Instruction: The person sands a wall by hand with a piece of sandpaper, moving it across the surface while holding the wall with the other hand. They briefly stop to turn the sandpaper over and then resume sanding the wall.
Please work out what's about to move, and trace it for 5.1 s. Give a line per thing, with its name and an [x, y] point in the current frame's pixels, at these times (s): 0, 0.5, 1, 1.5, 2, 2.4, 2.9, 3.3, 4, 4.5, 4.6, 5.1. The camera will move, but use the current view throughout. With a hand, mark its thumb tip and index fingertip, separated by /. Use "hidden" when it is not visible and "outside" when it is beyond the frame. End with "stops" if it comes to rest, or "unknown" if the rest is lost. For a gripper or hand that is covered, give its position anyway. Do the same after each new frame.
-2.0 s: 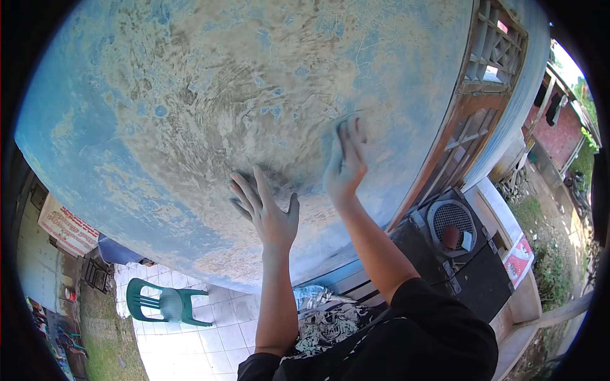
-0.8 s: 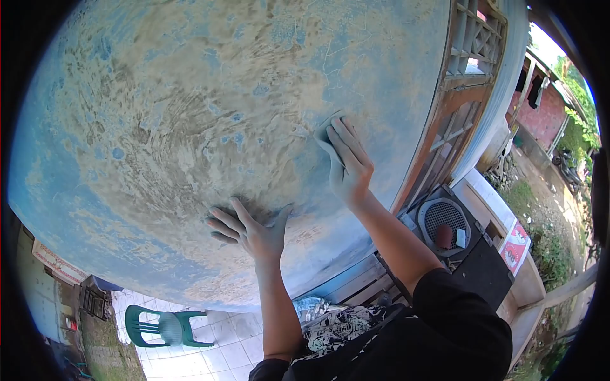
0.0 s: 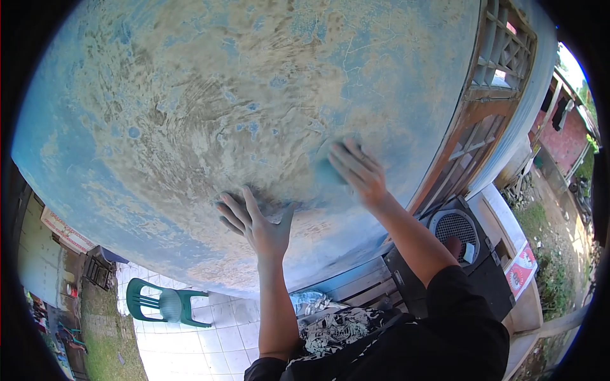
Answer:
folded dusty blue-gray sandpaper: [335, 166] [368, 122] [376, 126] [332, 153] [310, 149] [307, 161] [313, 173] [313, 169] [331, 182] [325, 179] [313, 158] [325, 181]
left hand: [295, 207]/[242, 188] [290, 210]/[247, 188] [283, 208]/[224, 196] [282, 211]/[230, 195] [288, 207]/[229, 196] unknown
right hand: [339, 167]/[329, 155] [348, 145]/[349, 127] [369, 140]/[375, 121] [324, 166]/[330, 147] [303, 166]/[303, 147] [299, 175]/[300, 157] [310, 186]/[307, 171] [314, 180]/[310, 167] [324, 191]/[323, 179] [319, 186]/[317, 174] [308, 164]/[307, 148] [318, 186]/[321, 173]

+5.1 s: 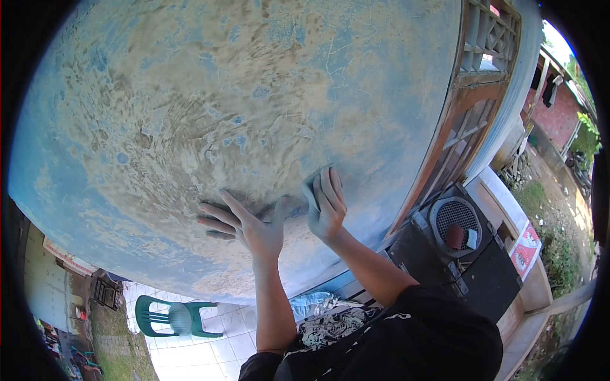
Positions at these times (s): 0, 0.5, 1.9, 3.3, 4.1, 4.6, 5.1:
folded dusty blue-gray sandpaper: [319, 185] [304, 171] [301, 166] [304, 179] [303, 168] [297, 164] [294, 162]
right hand: [313, 191]/[315, 177] [302, 177]/[300, 162] [300, 174]/[295, 156] [300, 188]/[298, 173] [302, 174]/[299, 160] [298, 170]/[293, 156] [295, 170]/[288, 156]

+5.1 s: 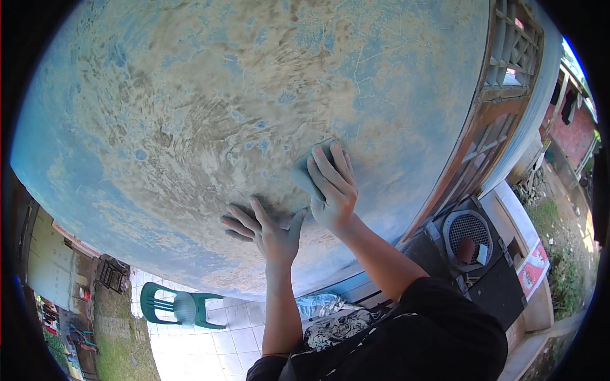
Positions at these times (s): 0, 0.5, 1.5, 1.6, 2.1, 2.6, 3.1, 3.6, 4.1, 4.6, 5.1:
folded dusty blue-gray sandpaper: [315, 169] [319, 169] [318, 179] [325, 187] [325, 188] [316, 180] [318, 179] [336, 190] [320, 161] [335, 179] [338, 190]
left hand: [304, 213]/[250, 197] [301, 215]/[251, 198] [301, 216]/[249, 199] [302, 215]/[248, 199] [300, 218]/[249, 202] [299, 221]/[251, 200] [297, 222]/[255, 202] [275, 225]/[255, 203] [267, 182]/[259, 155] [279, 192]/[271, 165] [289, 190]/[278, 163]
right hand: [315, 176]/[309, 162] [313, 176]/[311, 161] [318, 185]/[314, 172] [323, 194]/[320, 181] [326, 200]/[320, 185] [315, 191]/[310, 175] [316, 188]/[312, 173] [328, 194]/[329, 179] [320, 172]/[316, 152] [331, 191]/[329, 174] [332, 195]/[330, 180]

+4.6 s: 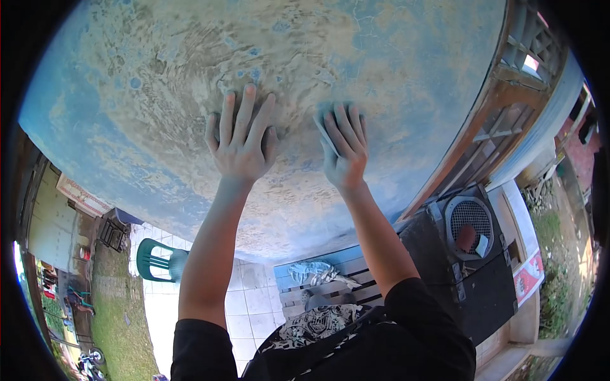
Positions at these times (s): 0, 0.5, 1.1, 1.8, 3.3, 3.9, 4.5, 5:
folded dusty blue-gray sandpaper: [333, 124] [335, 139] [332, 150] [303, 139] [368, 188] [363, 182] [352, 211] [353, 190]
left hand: [270, 129]/[265, 100] [281, 128]/[272, 98] [283, 129]/[273, 101] [277, 132]/[276, 107] [351, 202]/[351, 200] [346, 189]/[350, 189] [349, 205]/[350, 208] [343, 203]/[336, 192]
right hand: [327, 136]/[327, 118] [329, 143]/[329, 127] [328, 150]/[326, 137] [306, 144]/[300, 127] [375, 186]/[370, 177] [370, 193]/[364, 188] [349, 220]/[350, 227] [365, 211]/[360, 207]

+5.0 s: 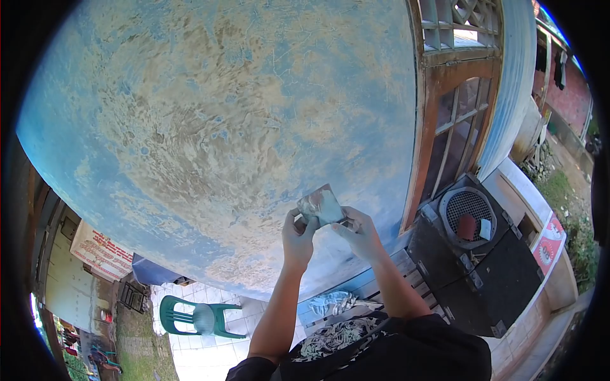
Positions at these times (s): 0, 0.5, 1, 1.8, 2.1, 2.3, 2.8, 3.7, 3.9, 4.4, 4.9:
folded dusty blue-gray sandpaper: [321, 206] [333, 233] [343, 221] [292, 145] [308, 139] [282, 164] [290, 151] [303, 141] [312, 155] [327, 135] [292, 140]
left hand: [316, 218]/[310, 211] [327, 233]/[325, 216] [321, 219]/[327, 221] [248, 168]/[242, 151] [246, 171]/[244, 154] [246, 172]/[245, 155] [248, 171]/[242, 157] stops
right hand: [333, 219]/[330, 217] [337, 236]/[341, 233] [339, 232]/[336, 212] [289, 153]/[283, 136] [301, 145]/[303, 131] [282, 170]/[276, 157] [284, 158]/[285, 146] [304, 147]/[305, 132] [307, 159]/[303, 146] [315, 146]/[316, 130] [292, 146]/[282, 133]

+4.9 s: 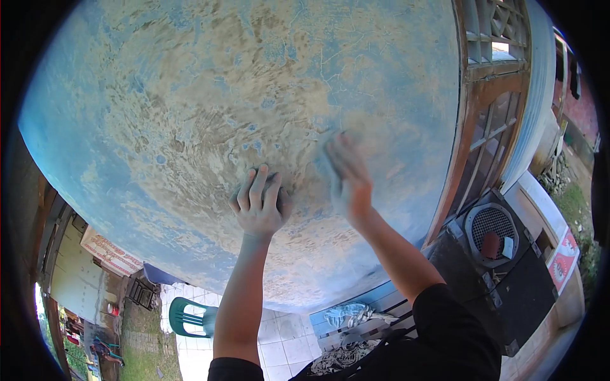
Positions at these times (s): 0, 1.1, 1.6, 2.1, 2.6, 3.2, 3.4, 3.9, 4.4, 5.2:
folded dusty blue-gray sandpaper: [335, 155] [319, 170] [323, 175] [355, 144] [363, 123] [328, 179] [381, 142] [357, 137] [365, 167] [331, 174]
left hand: [280, 189]/[275, 175] [281, 191]/[276, 178] [279, 190]/[275, 178] [277, 189]/[274, 179] [277, 191]/[275, 182] [277, 190]/[275, 182] [276, 191]/[274, 184] [273, 191]/[273, 185] [269, 196]/[271, 187] [278, 210]/[279, 190]
right hand: [334, 162]/[324, 147] [326, 178]/[317, 163] [334, 179]/[312, 176] [353, 154]/[338, 145] [364, 136]/[357, 117] [338, 181]/[324, 168] [379, 154]/[378, 135] [349, 147]/[348, 128] [352, 176]/[355, 158] [335, 183]/[340, 165]

